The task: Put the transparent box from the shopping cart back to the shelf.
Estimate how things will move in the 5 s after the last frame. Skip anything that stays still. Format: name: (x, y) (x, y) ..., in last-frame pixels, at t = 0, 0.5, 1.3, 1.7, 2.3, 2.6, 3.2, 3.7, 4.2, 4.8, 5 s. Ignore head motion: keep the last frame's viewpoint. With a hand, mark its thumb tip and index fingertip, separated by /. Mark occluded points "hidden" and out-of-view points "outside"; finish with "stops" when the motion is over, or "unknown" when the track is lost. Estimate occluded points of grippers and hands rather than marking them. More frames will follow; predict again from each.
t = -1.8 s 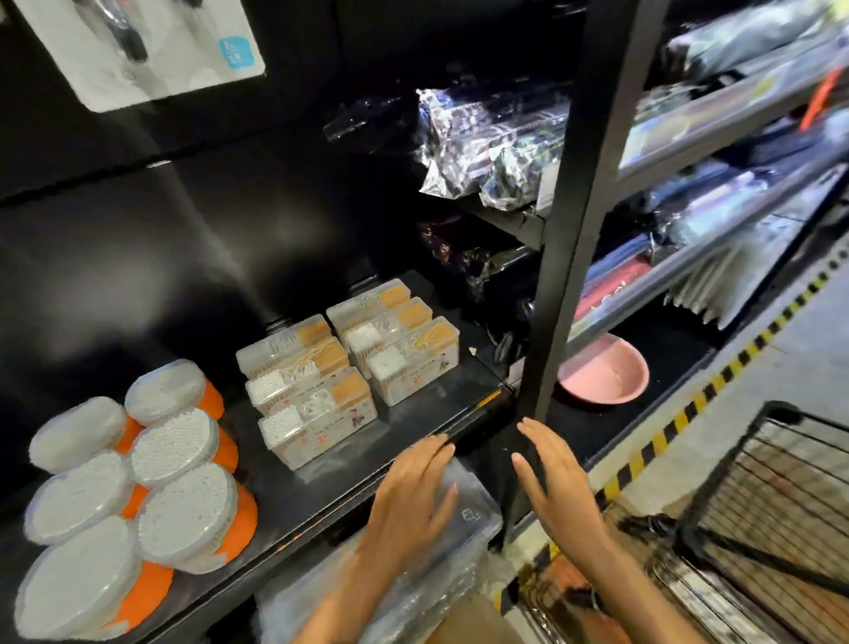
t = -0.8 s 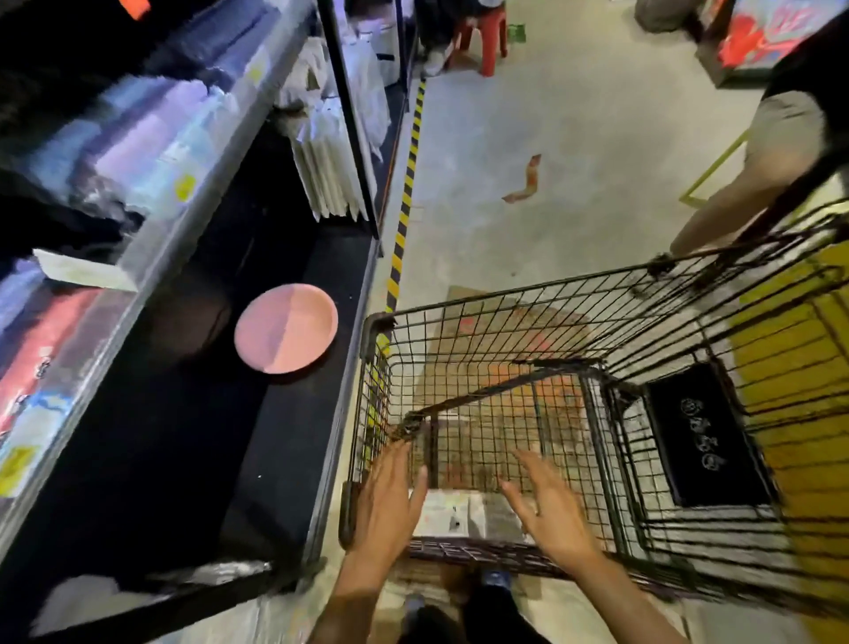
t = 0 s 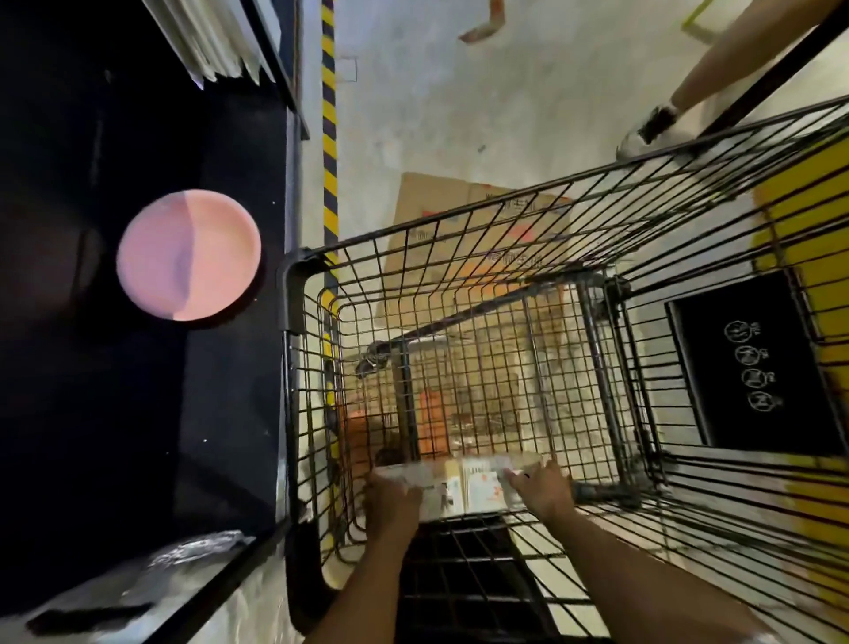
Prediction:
transparent box of swabs and toothpicks: (424, 489) (426, 482) (420, 437) (337, 616) hidden hidden hidden hidden hidden hidden hidden
transparent box of swabs and toothpicks: (503, 483) (512, 483) (533, 414) (536, 449) outside hidden hidden hidden outside outside outside
left hand: (415, 490)/(375, 476) (424, 495)/(387, 483) (437, 460)/(375, 425) outside/(287, 630) unknown
right hand: (506, 469)/(527, 487) (504, 470)/(548, 487) (534, 428)/(541, 409) (570, 507)/(536, 420) unknown

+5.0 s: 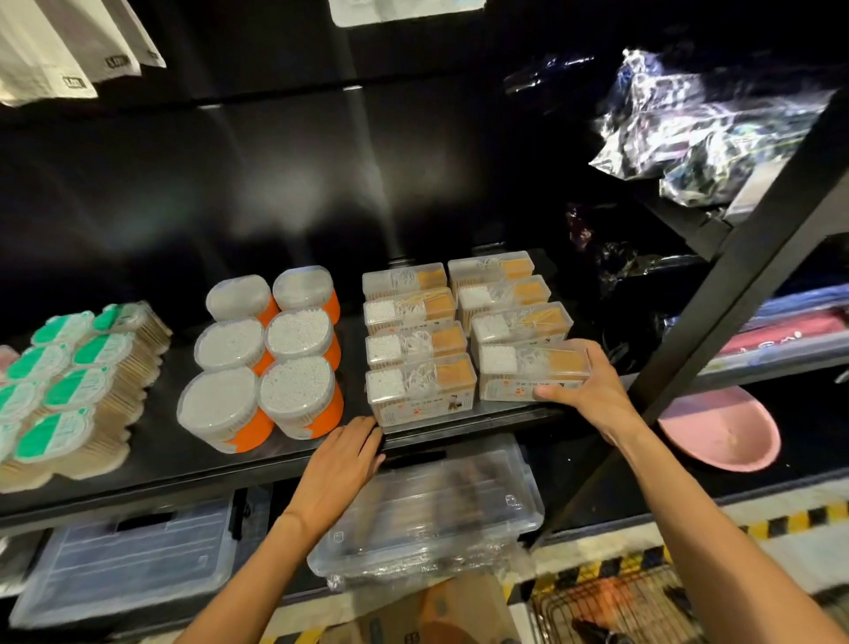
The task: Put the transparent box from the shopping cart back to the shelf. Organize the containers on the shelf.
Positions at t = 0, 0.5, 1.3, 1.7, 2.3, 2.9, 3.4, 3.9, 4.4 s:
transparent box of swabs and toothpicks: (421, 390) (421, 390) (421, 390) (421, 390) (421, 390) (420, 389) (421, 388) (423, 388) (438, 389)
left hand: (380, 452)/(375, 430) (371, 466)/(377, 430) (376, 473)/(385, 428) (382, 447)/(380, 427) (378, 479)/(384, 440) (379, 381)/(359, 381) (385, 380)/(391, 384) (385, 381)/(390, 387) (337, 426)/(318, 402)
right hand: (536, 393)/(560, 348) (542, 387)/(561, 356) (563, 355)/(556, 341) (565, 352)/(557, 337) (565, 352)/(560, 341) (559, 350)/(564, 342) (557, 352)/(563, 339) (559, 352)/(563, 339) (478, 385)/(499, 346)

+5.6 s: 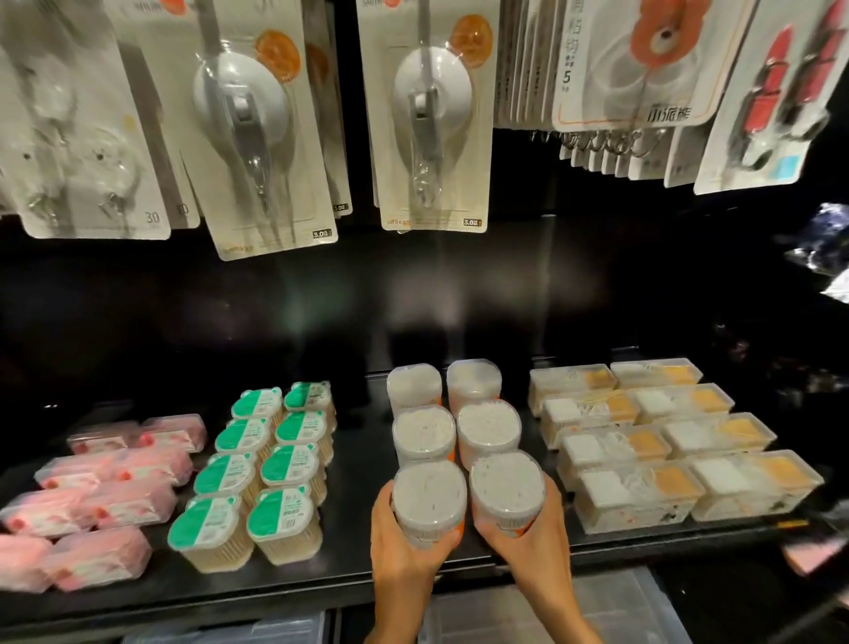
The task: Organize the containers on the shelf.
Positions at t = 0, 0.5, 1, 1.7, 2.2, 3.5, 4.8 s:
left hand: (467, 537)/(403, 479) (467, 533)/(404, 478) (336, 538)/(295, 498) (228, 568)/(207, 515) (240, 572)/(208, 522) outside outside
right hand: (469, 522)/(521, 464) (474, 532)/(522, 468) (396, 541)/(411, 477) (256, 576)/(307, 505) (249, 570)/(304, 508) (98, 586)/(166, 513) (109, 578)/(119, 542)

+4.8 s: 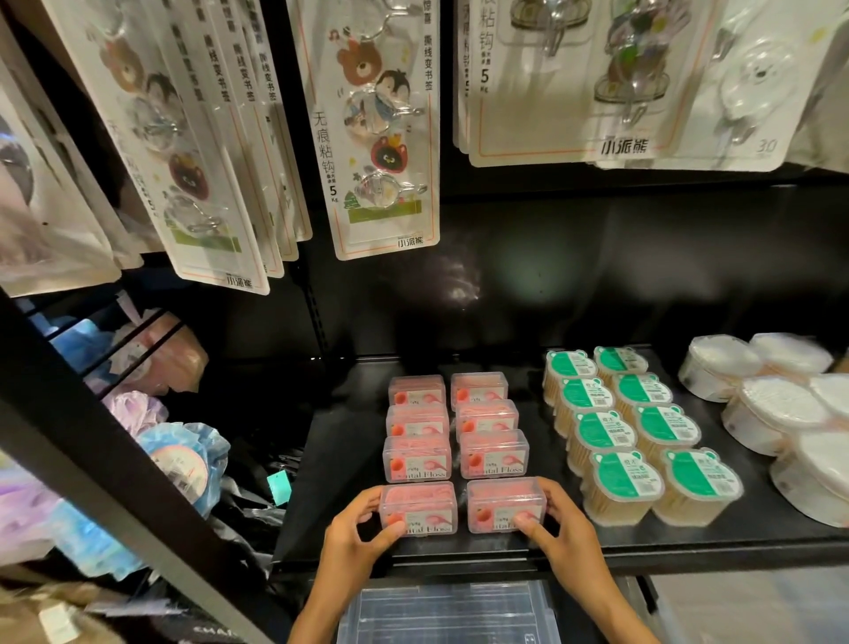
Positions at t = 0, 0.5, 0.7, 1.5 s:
right hand: (516, 522)/(520, 488) (515, 521)/(520, 486) (513, 518)/(518, 484) (518, 521)/(536, 476)

